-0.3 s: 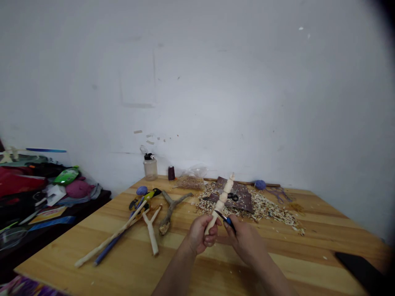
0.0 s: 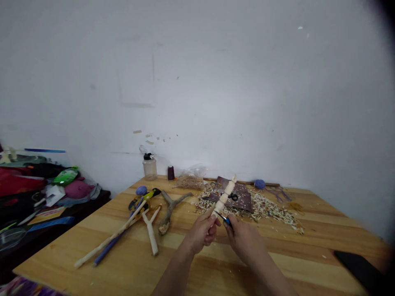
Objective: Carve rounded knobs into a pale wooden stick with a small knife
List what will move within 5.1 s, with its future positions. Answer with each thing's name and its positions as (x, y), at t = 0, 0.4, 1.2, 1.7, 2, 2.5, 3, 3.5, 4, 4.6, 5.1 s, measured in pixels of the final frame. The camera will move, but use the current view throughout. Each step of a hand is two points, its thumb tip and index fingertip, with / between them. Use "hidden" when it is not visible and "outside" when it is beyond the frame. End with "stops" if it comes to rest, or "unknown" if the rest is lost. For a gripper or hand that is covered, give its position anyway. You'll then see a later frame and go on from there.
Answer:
left hand: (216, 215)/(218, 224) (217, 218)/(215, 225) (219, 216)/(217, 221) (218, 223)/(218, 219) (218, 226)/(216, 223) (217, 224)/(218, 222) (219, 228)/(217, 227) (215, 225)/(217, 225) (216, 218)/(218, 225) (221, 218)/(218, 220) (221, 219)/(219, 222)
right hand: (227, 223)/(227, 225) (226, 224)/(227, 224) (226, 221)/(224, 219) (231, 224)/(224, 216) (233, 226)/(226, 219) (233, 226)/(226, 217) (233, 226)/(227, 223) (234, 228)/(227, 223) (226, 220)/(224, 218) (231, 225)/(229, 222) (232, 227)/(229, 221)

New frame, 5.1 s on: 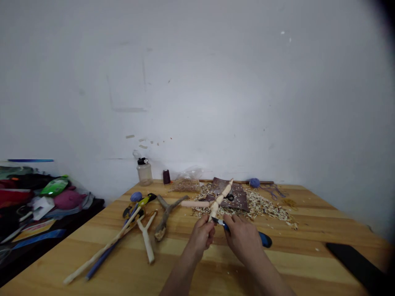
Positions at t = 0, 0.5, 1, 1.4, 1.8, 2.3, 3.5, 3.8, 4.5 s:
pale forked stick with carved knobs: (215, 206) (216, 209) (215, 208) (213, 205) (213, 202) (217, 206) (218, 213) (219, 214) (217, 207)
blue and black handled carving knife: (226, 226) (225, 228) (223, 228) (225, 227) (229, 218) (226, 221) (221, 224) (220, 225) (225, 223)
left hand: (217, 221)/(215, 224) (214, 223)/(214, 227) (210, 223)/(212, 224) (214, 220)/(214, 223) (213, 216)/(213, 220) (214, 220)/(217, 222) (211, 227)/(209, 225) (209, 228)/(210, 226) (212, 222)/(214, 228)
right hand: (229, 228)/(225, 222) (231, 227)/(226, 224) (233, 229)/(225, 226) (222, 228)/(222, 227) (224, 220)/(223, 221) (223, 222)/(221, 221) (224, 227)/(221, 225) (224, 228)/(221, 229) (222, 223)/(221, 227)

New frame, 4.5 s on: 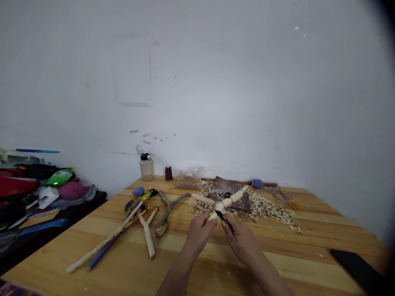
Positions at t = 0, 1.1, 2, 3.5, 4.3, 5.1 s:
pale forked stick with carved knobs: (219, 206) (220, 210) (218, 205) (222, 210) (222, 208) (210, 198)
left hand: (213, 221)/(215, 227) (213, 224)/(211, 223) (214, 219)/(215, 224) (220, 222)/(218, 232) (216, 223)/(216, 226) (208, 210)/(210, 218)
right hand: (224, 222)/(222, 227) (225, 224)/(223, 223) (225, 221)/(223, 222) (224, 224)/(223, 223) (227, 218)/(223, 217) (223, 224)/(220, 221)

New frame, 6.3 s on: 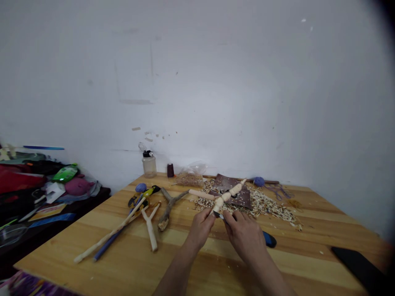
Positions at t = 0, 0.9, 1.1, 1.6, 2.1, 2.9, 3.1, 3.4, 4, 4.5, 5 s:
blue and black handled carving knife: (225, 219) (223, 219) (223, 219) (222, 218) (230, 216) (226, 219) (226, 219) (226, 220) (224, 218) (223, 217) (231, 214)
left hand: (215, 213)/(216, 219) (213, 216)/(214, 221) (213, 217)/(213, 219) (214, 217)/(214, 218) (213, 212)/(213, 222) (214, 212)/(213, 223) (214, 213)/(213, 224) (215, 213)/(216, 222) (215, 216)/(216, 221) (214, 217)/(212, 217) (215, 212)/(216, 209)
right hand: (230, 222)/(225, 215) (233, 226)/(226, 224) (234, 226)/(225, 224) (226, 223)/(223, 221) (228, 218)/(225, 218) (225, 221)/(223, 222) (225, 221)/(223, 222) (225, 221)/(223, 222) (225, 220)/(224, 220) (225, 220)/(224, 223) (228, 215)/(225, 215)

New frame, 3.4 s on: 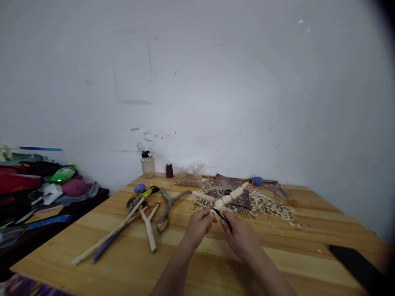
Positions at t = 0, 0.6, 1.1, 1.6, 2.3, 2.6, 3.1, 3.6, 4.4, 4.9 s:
left hand: (214, 213)/(215, 222) (214, 216)/(215, 221) (213, 218)/(211, 217) (214, 212)/(215, 209) (215, 212)/(217, 212) (214, 213)/(217, 212) (214, 213)/(216, 214) (213, 211)/(214, 217) (214, 210)/(215, 217) (213, 215)/(214, 221)
right hand: (224, 220)/(222, 221) (224, 220)/(223, 220) (224, 220)/(223, 222) (227, 215)/(224, 215) (227, 219)/(223, 213) (227, 220)/(223, 213) (225, 220)/(223, 216) (226, 219)/(225, 216) (229, 221)/(224, 214) (233, 225)/(225, 218)

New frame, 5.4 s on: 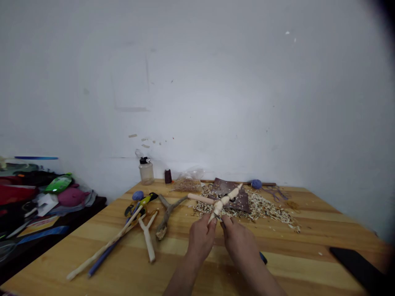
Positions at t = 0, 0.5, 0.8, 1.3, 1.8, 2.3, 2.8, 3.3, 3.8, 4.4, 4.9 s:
pale forked stick with carved knobs: (218, 206) (209, 203) (210, 204) (214, 206) (215, 207) (215, 207) (216, 208) (214, 207) (208, 202) (218, 208) (218, 208)
left hand: (214, 219)/(216, 224) (211, 215)/(208, 218) (212, 215)/(210, 220) (213, 218)/(213, 222) (213, 219)/(213, 224) (213, 220)/(212, 224) (213, 219)/(214, 226) (211, 221)/(213, 222) (210, 214)/(209, 220) (213, 218)/(215, 225) (213, 218)/(215, 226)

